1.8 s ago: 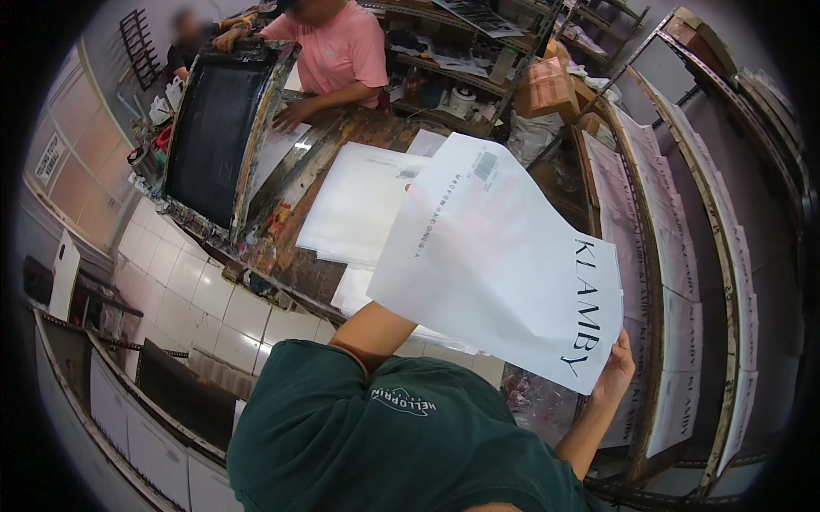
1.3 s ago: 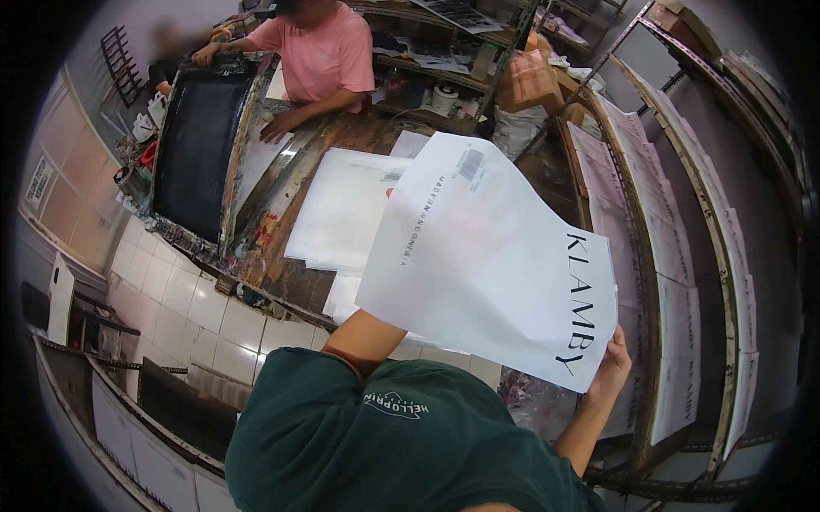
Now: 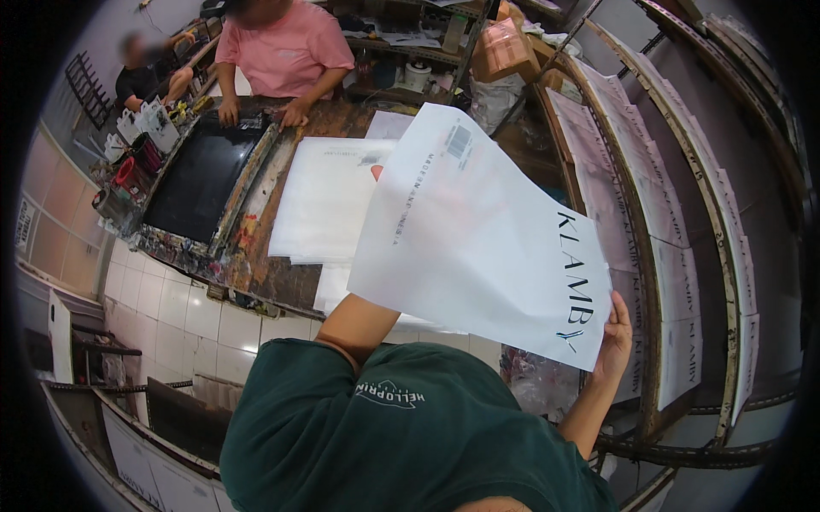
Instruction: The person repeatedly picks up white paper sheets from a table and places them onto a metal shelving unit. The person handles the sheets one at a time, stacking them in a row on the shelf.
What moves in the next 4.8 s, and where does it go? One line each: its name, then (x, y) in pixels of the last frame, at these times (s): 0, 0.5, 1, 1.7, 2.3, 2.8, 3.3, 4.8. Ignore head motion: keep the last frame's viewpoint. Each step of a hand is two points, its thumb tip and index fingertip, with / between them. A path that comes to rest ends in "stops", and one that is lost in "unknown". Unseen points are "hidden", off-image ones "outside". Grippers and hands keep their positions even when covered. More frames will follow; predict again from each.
white KLAMBY printed sheet: (480, 243) (489, 247) (570, 299) (555, 370) (555, 353) (540, 359) (558, 399) outside
white KLAMBY printed sheet: (214, 176) (214, 176) (214, 176) (214, 176) (214, 176) (386, 155) (686, 316) (635, 387)
left hand: (379, 176)/(448, 166) (374, 174)/(445, 163) (363, 208)/(388, 210) (359, 222)/(377, 225) (305, 208)/(312, 211) (376, 201)/(379, 202) (552, 253)/(553, 261) (569, 311)/(562, 322)
right hand: (608, 328)/(611, 292) (609, 328)/(614, 296) (619, 363)/(630, 343) (581, 369)/(586, 358) (583, 351)/(589, 340) (575, 373)/(585, 358) (575, 449)/(586, 438) outside

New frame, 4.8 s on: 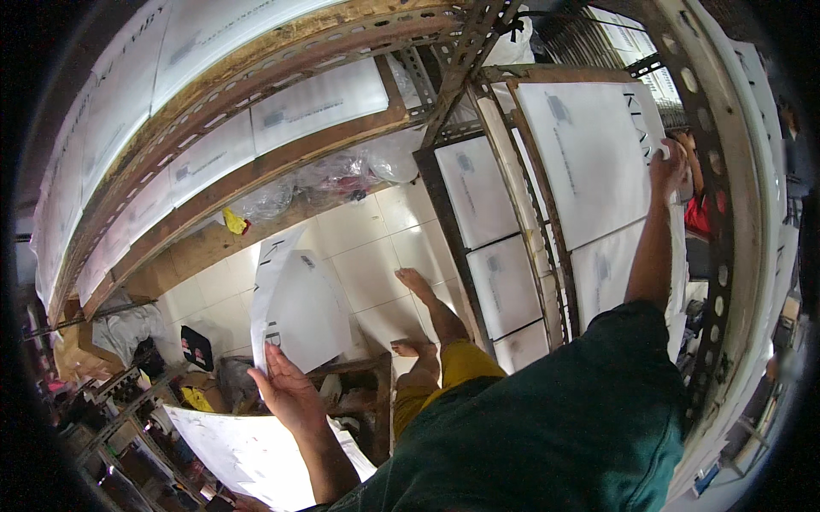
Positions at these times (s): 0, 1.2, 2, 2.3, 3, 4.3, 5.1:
white KLAMBY printed sheet: (295, 305) outside (256, 472) (266, 475) (269, 477) (264, 484) (296, 480)
left hand: (247, 371)/(265, 344) (244, 419)/(250, 382) (377, 492)/(379, 492) (377, 497)/(382, 493) (376, 500)/(384, 495) outside (312, 496)/(310, 493)
right hand: (661, 156)/(663, 144) (244, 398)/(229, 380) (155, 366)/(142, 354) (157, 378)/(146, 367) (168, 379)/(158, 378) (184, 386)/(165, 385) (273, 367)/(234, 356)

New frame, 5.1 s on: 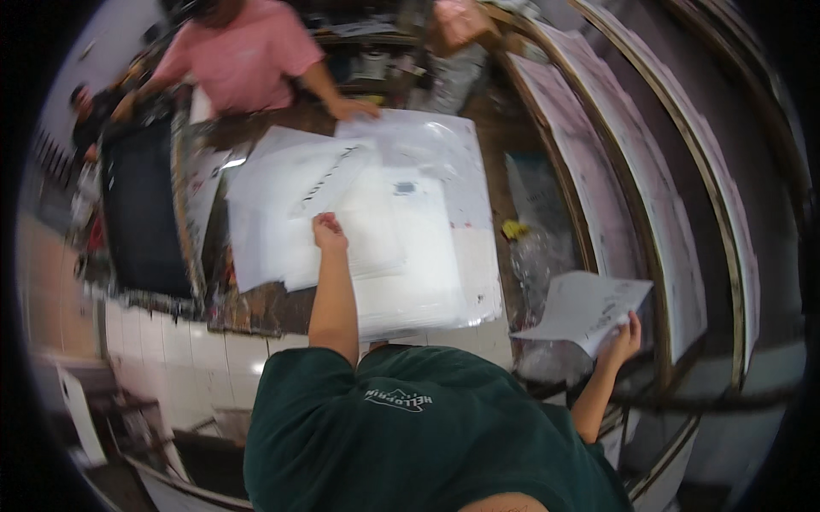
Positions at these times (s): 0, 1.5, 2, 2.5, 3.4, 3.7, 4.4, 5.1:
white KLAMBY printed sheet: (583, 311) outside outside (540, 507) stops
white KLAMBY printed sheet: (320, 182) (572, 380) (569, 386) (613, 407) (563, 373) (549, 338) (567, 323) (559, 357)
left hand: (319, 213)/(323, 213) (581, 389)/(568, 374) (574, 393)/(565, 380) (574, 379)/(571, 383) (375, 287)/(385, 298) (363, 289)/(376, 296) (346, 277)/(358, 284) (288, 252)/(302, 247)
right hand: (621, 325)/(630, 311) outside outside (576, 430)/(584, 426) (618, 344)/(628, 338) (620, 301)/(629, 290) (626, 307)/(635, 295) (626, 333)/(637, 322)

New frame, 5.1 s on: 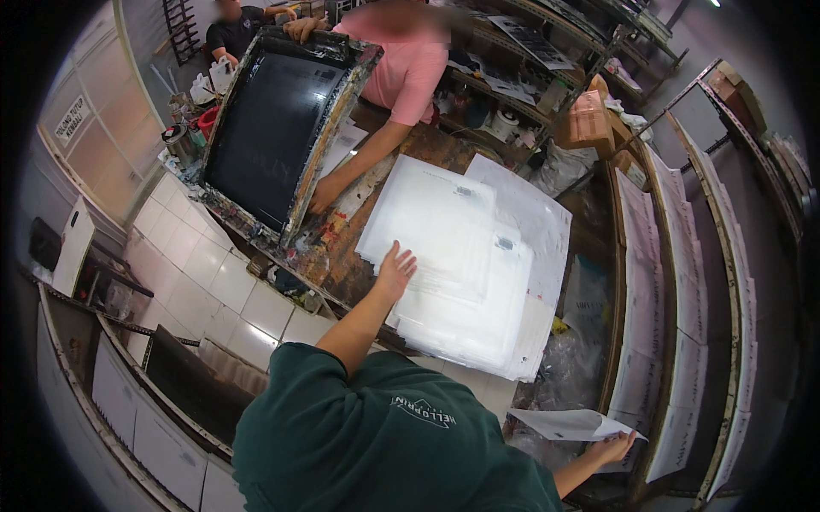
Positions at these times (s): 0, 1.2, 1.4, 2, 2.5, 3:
white KLAMBY printed sheet: (574, 425) (515, 470) (437, 493) outside outside outside
white KLAMBY printed sheet: (341, 147) (602, 316) (602, 400) (456, 450) (429, 461) (444, 466)
left hand: (394, 243)/(401, 246) (566, 304)/(571, 323) (562, 371)/(564, 390) (441, 437)/(441, 446) (437, 432)/(433, 439) (440, 431)/(435, 438)
right hand: (624, 435)/(635, 430) outside/(518, 509) outside outside outside outside

